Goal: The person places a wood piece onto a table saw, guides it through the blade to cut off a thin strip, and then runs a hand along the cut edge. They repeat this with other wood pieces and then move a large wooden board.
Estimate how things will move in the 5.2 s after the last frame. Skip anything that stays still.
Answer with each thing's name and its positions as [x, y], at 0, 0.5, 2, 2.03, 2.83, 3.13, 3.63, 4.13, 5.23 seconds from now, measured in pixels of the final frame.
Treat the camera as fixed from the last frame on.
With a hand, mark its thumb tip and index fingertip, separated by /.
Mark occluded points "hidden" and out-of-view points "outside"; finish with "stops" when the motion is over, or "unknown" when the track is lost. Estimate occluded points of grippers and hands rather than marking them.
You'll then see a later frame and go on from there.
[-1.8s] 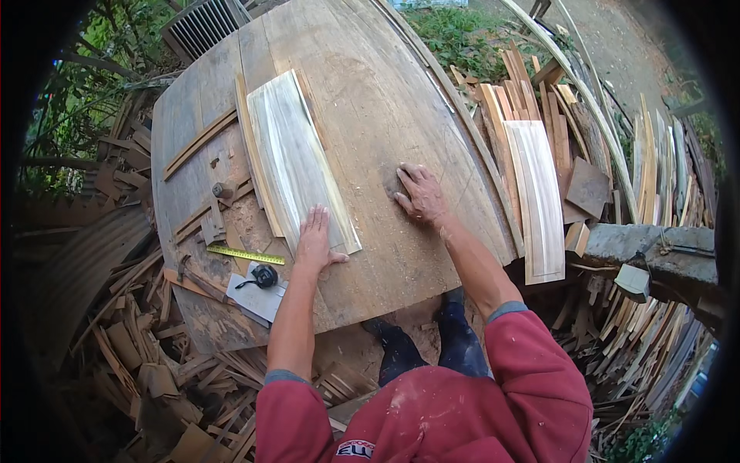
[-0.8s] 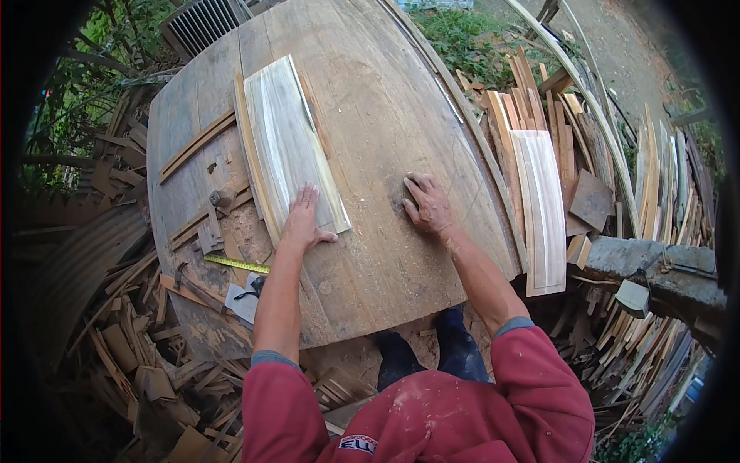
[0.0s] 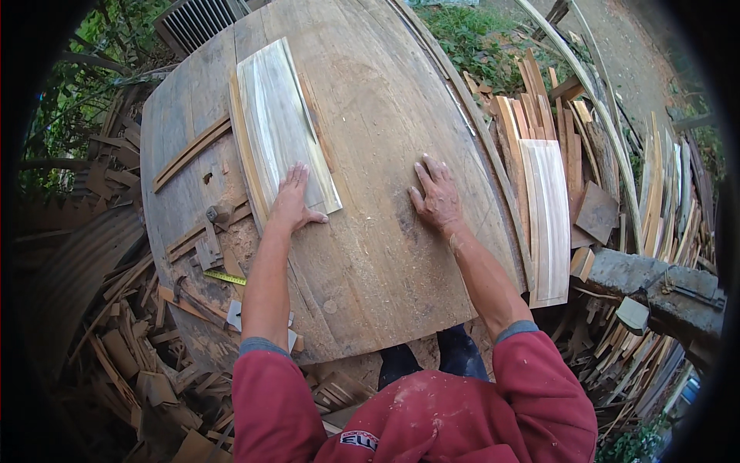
pale wooden panel with grey-green streaks: [283, 125] hidden [261, 64] [261, 61] [265, 48] [265, 48] [265, 48] [256, 44] [441, 62]
right hand: [413, 190]/[420, 165] [414, 182]/[420, 157] [418, 185]/[422, 159] [418, 185]/[422, 159] [418, 188]/[421, 159] [420, 185]/[423, 156] [421, 184]/[426, 157] [416, 189]/[422, 160] [427, 180]/[433, 163]

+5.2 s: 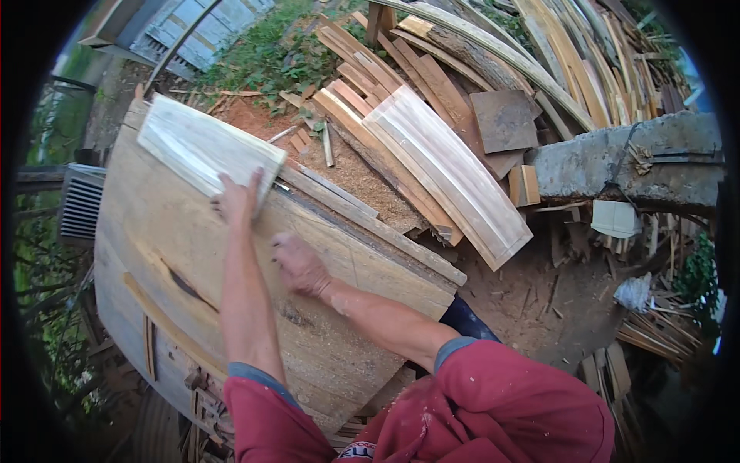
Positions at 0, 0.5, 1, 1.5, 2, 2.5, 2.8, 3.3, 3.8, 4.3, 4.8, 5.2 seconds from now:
pale wooden panel with grey-green streaks: [210, 150] [311, 211] [453, 175] [445, 190] stops
pale pinkish wooden panel: hidden hidden hidden [427, 313] [416, 377] [388, 424] [361, 395] [360, 426] [380, 398] [377, 382] [365, 377] [365, 392]
left hand: [254, 176]/[213, 180] [414, 271]/[369, 255] [399, 326]/[386, 311] [427, 370]/[419, 358] [419, 376]/[399, 369] [379, 427]/[382, 416] [336, 417]/[342, 406] [330, 403]/[335, 388] [384, 443]/[369, 430] [373, 413]/[368, 403] [365, 393]/[368, 383] [347, 409]/[353, 407]
right hand: [277, 272]/[270, 253] [362, 206]/[377, 200] [493, 184]/[501, 180] [449, 295]/[446, 285] [445, 361]/[443, 357] [333, 419]/[341, 404] [385, 435]/[376, 420] outside/[409, 457] [421, 385]/[421, 383] [410, 397]/[405, 407] [412, 402]/[404, 405] [419, 401]/[414, 397]

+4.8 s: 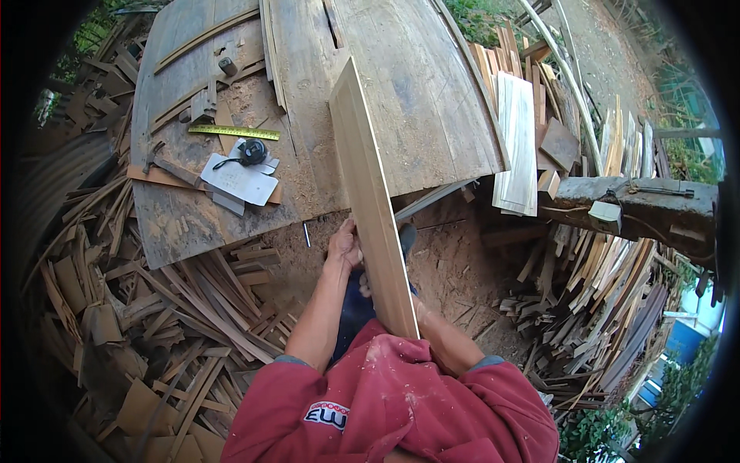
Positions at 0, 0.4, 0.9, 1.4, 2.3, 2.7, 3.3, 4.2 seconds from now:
pale pinkish wooden panel: [372, 197] [370, 200] [359, 198] [340, 176] [329, 159] [330, 150] [326, 136] [320, 116]
left hand: [352, 215]/[363, 209] [332, 207]/[338, 211] [329, 210]/[328, 215] [359, 212]/[347, 191] [376, 177]/[358, 137] unknown
right hand: [386, 258]/[368, 264] [404, 252]/[394, 252] [399, 231]/[393, 239] [382, 207]/[392, 205] [390, 259]/[375, 228] [387, 251]/[371, 219] [380, 235]/[367, 202] [375, 207]/[358, 176]

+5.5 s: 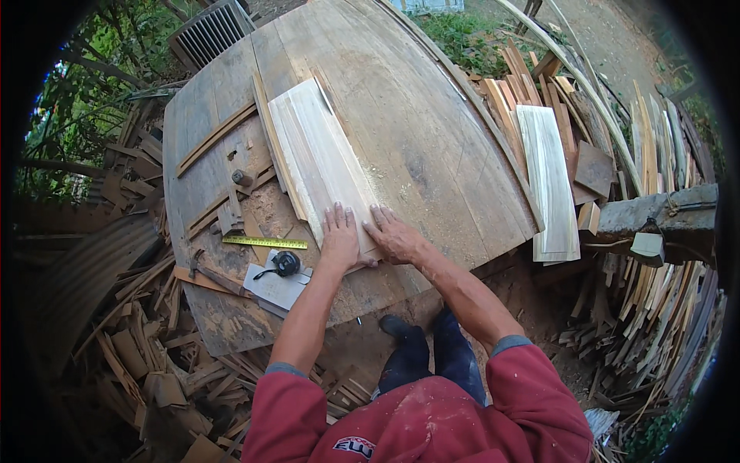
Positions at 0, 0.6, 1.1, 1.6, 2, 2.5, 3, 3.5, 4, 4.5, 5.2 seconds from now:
pale pinkish wooden panel: [324, 171] [310, 157] [314, 138] [305, 123] [299, 111] hidden hidden hidden [284, 74] [277, 49] [318, 33]
left hand: [374, 267]/[344, 210] [359, 247]/[337, 195] [351, 232]/[328, 177] unknown
right hand: [379, 251]/[367, 222] [368, 234]/[354, 204] [390, 185]/[386, 156] [423, 157]/[425, 134] [425, 155]/[425, 134] stops

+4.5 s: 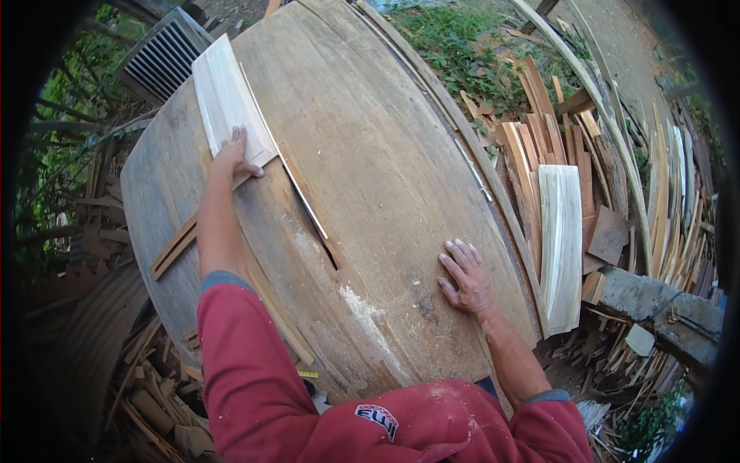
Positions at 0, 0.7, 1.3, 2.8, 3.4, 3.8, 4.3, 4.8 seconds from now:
pale pinkish wooden panel: [231, 104] [284, 70] [378, 105] [571, 281] stops
wooden panel with white and olive stripes: hidden hidden hidden [492, 348] [472, 353] [440, 409] [426, 454] [409, 423]
left hand: [259, 177]/[241, 124] [328, 116]/[308, 69] [421, 191]/[411, 127] [443, 416]/[439, 404] [419, 422]/[412, 413] [418, 414]/[409, 403] [404, 430]/[403, 420] [379, 414]/[384, 412]
right hand: [445, 281]/[445, 256] [441, 285]/[442, 259] [449, 277]/[456, 258] [534, 330]/[547, 314] [487, 338]/[505, 316] [471, 399]/[463, 397] [466, 431]/[458, 418] [437, 419]/[439, 414]

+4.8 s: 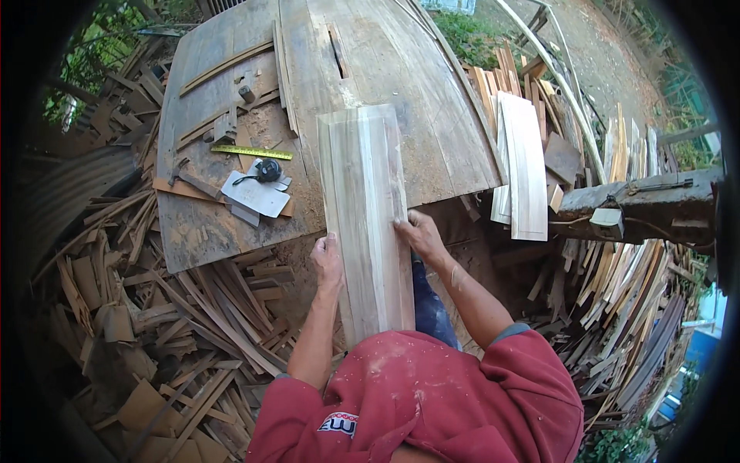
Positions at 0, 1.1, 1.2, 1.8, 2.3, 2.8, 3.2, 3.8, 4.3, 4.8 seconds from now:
wooden panel with white and olive stripes: [367, 220] [347, 200] [348, 192] [342, 188] [352, 209] [343, 192] [342, 172] [340, 157] [338, 156] [336, 149]
left hand: [332, 233]/[337, 241] [384, 194]/[373, 164] [381, 189]/[369, 157] [368, 209]/[340, 183] [319, 217]/[325, 220] [370, 202]/[361, 186] [379, 185]/[373, 159] [375, 167]/[368, 142] unknown
right hand: [398, 222]/[399, 228] [393, 260]/[398, 236] [390, 254]/[396, 230] [375, 288]/[378, 268] [399, 273]/[401, 260] [396, 262]/[401, 242] [384, 240]/[391, 219] [380, 224]/[387, 203] [386, 256]/[378, 219] [385, 249]/[376, 209]

